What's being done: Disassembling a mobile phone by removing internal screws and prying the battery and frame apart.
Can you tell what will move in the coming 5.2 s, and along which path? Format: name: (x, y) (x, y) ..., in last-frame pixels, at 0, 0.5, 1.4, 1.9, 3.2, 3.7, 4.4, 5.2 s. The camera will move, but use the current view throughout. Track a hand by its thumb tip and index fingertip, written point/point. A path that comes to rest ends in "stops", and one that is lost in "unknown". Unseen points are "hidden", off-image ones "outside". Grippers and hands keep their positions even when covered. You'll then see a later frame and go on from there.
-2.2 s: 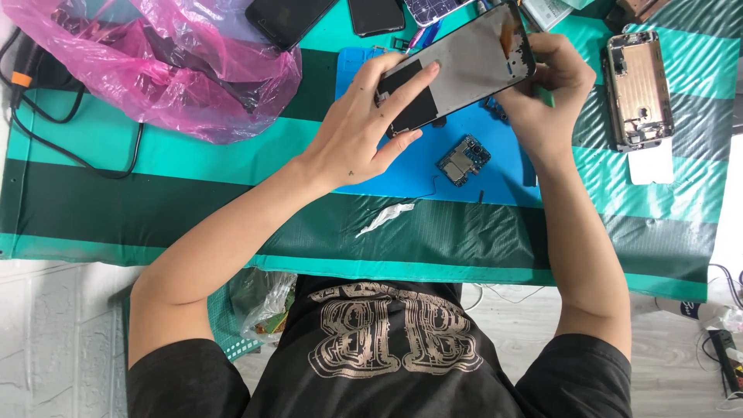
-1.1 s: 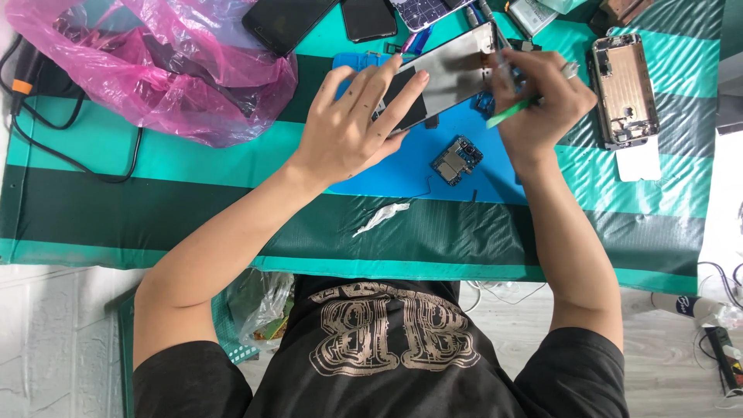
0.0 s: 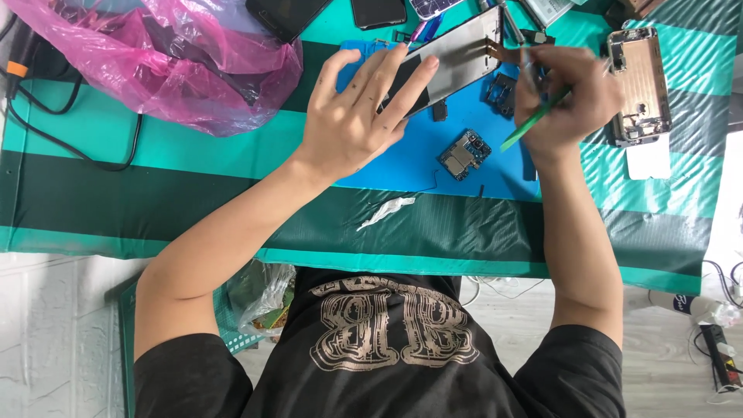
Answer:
phone frame with battery: (443, 63) (429, 65) (396, 27) (398, 30) (402, 34) (392, 26) (387, 33) (379, 34)
green plastic pry tool: (532, 121) (562, 104) (513, 25) (448, 68) (434, 63) (437, 65) (433, 76) (426, 78)
orange ribbon flex cable: (506, 53) (520, 39) (508, 53) (511, 69) stops
left hand: (401, 88)/(431, 67) (387, 80)/(440, 74) (360, 54)/(401, 22) (358, 58)/(400, 30) (393, 85)/(398, 31) (379, 64)/(401, 34) (391, 79)/(393, 93) (379, 69)/(390, 77)
right hand: (534, 60)/(540, 57) (561, 39)/(571, 50) (510, 45)/(517, 42) (462, 81)/(466, 64) (454, 84)/(451, 64) (443, 73)/(441, 59) (437, 82)/(436, 66) (430, 85)/(431, 72)

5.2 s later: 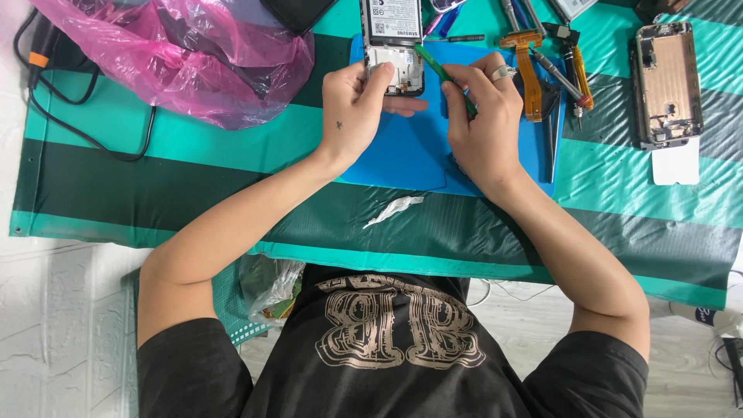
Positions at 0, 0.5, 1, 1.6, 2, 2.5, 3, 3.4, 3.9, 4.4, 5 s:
phone frame with battery: (394, 29) (398, 28) (400, 27) (403, 33) (399, 36) (394, 36) (388, 28) (448, 50) (444, 48) (439, 48) (434, 48)
green plastic pry tool: (441, 74) (445, 72) (450, 68) (449, 73) (438, 69) (434, 68) (479, 76) (458, 105) (512, 87) (534, 55) (487, 66)
left hand: (393, 65)/(404, 74) (397, 64)/(403, 79) (401, 71)/(396, 98) (401, 73)/(384, 102) (397, 71)/(396, 95) (392, 65)/(393, 91) (389, 60)/(383, 85) (422, 110)/(431, 106) (418, 103)/(432, 86) (413, 92)/(437, 70) (411, 92)/(433, 66)
right hand: (446, 82)/(447, 68) (451, 80)/(452, 65) (458, 79)/(460, 62) (455, 80)/(452, 69) (449, 80)/(444, 69) (444, 81)/(440, 71) (462, 79)/(477, 74) (435, 103)/(450, 83) (475, 107)/(500, 83) (531, 51)/(530, 53) (491, 86)/(491, 91)

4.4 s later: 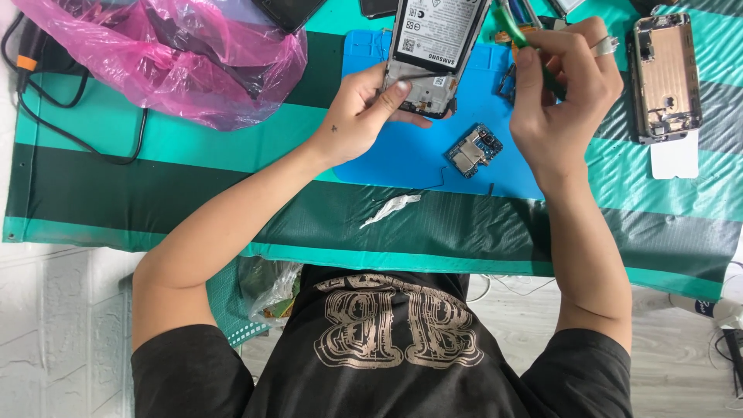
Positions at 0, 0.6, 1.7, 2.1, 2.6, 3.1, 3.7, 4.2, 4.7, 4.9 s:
phone frame with battery: (432, 43) (427, 43) (433, 51) (406, 37) (417, 50) (421, 80) (423, 81) (428, 81) (415, 75) (413, 71)
green plastic pry tool: (528, 49) (481, 61) (474, 79) (476, 63) (529, 44) (481, 74) (472, 81) (459, 89) (483, 87) (490, 86)
left hand: (407, 89)/(430, 66) (404, 89)/(427, 61) (411, 100)/(431, 71) (389, 68)/(411, 39) (356, 75)/(402, 70) (392, 111)/(389, 119) (406, 122)/(395, 121) (405, 121)/(398, 123) (374, 78)/(388, 98) (357, 64)/(339, 94)
right hand: (526, 45)/(524, 47) (485, 81)/(486, 86) (484, 80)/(474, 83) (487, 60)/(467, 62) (503, 65)/(512, 38) (427, 132)/(466, 42) (432, 133)/(461, 42) (425, 125)/(467, 41) (446, 121)/(467, 49) (443, 114)/(468, 52)

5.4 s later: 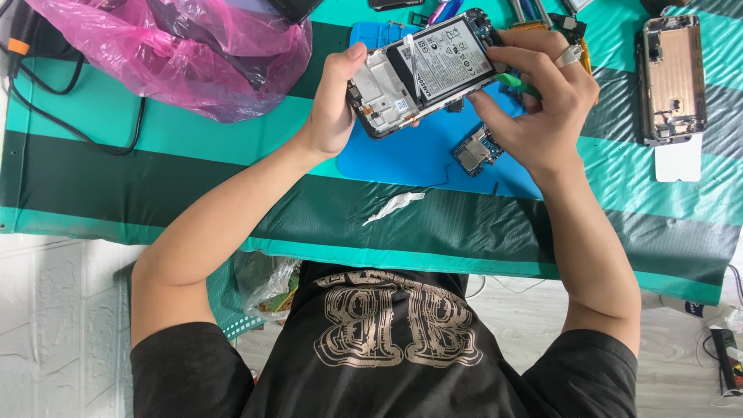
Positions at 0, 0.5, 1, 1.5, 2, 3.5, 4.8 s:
phone frame with battery: (424, 72) (424, 72) (446, 65) (443, 63) (431, 48) (416, 33) (418, 35)
green plastic pry tool: (514, 82) (516, 82) (532, 90) (524, 109) (546, 85) (457, 79) (465, 80)
left hand: (361, 70)/(394, 59) (355, 45)/(427, 73) (387, 75)/(430, 61) (363, 64)/(437, 89) (374, 52)/(438, 69) (389, 49)/(429, 15) (402, 65)/(415, 36)
right hand: (469, 84)/(492, 56) (471, 89)/(496, 58) (507, 72)/(519, 72) (499, 66)/(502, 77) (496, 63)/(528, 52) (457, 88)/(458, 72) (464, 83)/(463, 70)

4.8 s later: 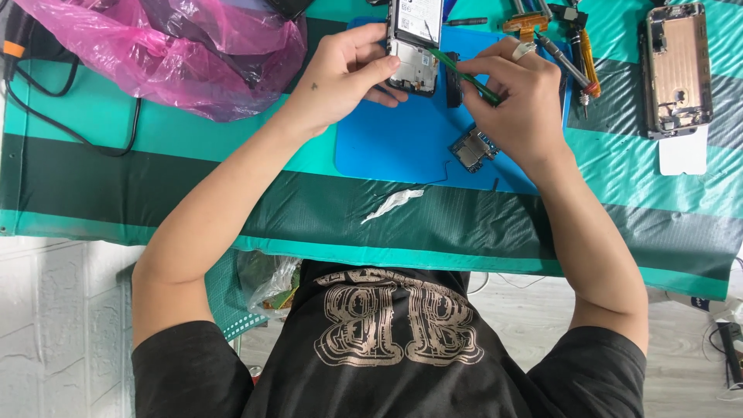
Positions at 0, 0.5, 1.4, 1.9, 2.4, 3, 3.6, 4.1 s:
phone frame with battery: (414, 30) (410, 23) (412, 33) (420, 28) (435, 20) (441, 18) (421, 19) (419, 21)
green plastic pry tool: (463, 75) (449, 54) (441, 59) (453, 50) (467, 40) (473, 38) (455, 46) (452, 49)
left hand: (399, 62)/(412, 32) (415, 75)/(414, 24) (417, 87)/(413, 29) (415, 79)/(382, 45) (409, 87)/(394, 89) (419, 104)/(411, 105) (434, 98)/(440, 96) (432, 96)/(440, 100)
right hand: (463, 79)/(461, 66) (457, 67)/(465, 56) (424, 88)/(463, 52) (444, 81)/(478, 47) (464, 67)/(489, 40) (481, 60)/(495, 34) (473, 61)/(483, 45) (468, 61)/(479, 48)

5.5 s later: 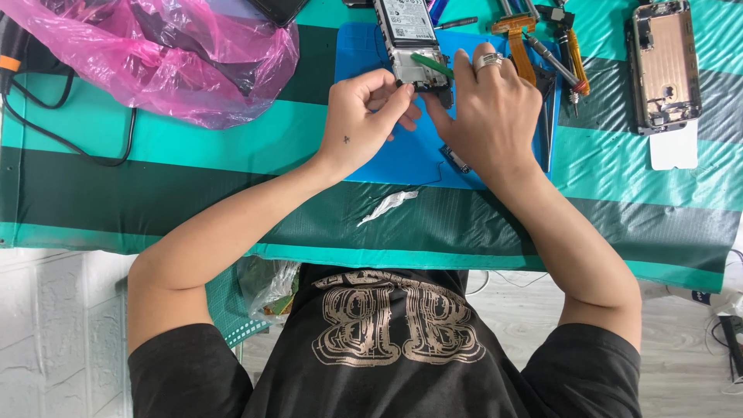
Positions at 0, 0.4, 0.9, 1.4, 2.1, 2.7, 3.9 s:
phone frame with battery: (410, 30) (410, 33) (374, 33) (412, 29) (369, 39) (397, 31) (359, 43)
green plastic pry tool: (432, 65) (435, 65) (417, 63) (453, 54) (421, 76) (420, 64) (412, 78)
left hand: (412, 88)/(405, 109) (422, 96)/(413, 121) (424, 96)/(419, 122) (418, 93)/(424, 83) (424, 105)/(428, 56) (420, 92)/(424, 45) (425, 109)/(423, 57)
right hand: (423, 90)/(465, 61) (427, 94)/(468, 54) (433, 77)/(445, 44) (455, 67)/(475, 47) (428, 92)/(445, 57) (444, 95)/(432, 58) (430, 93)/(428, 68)

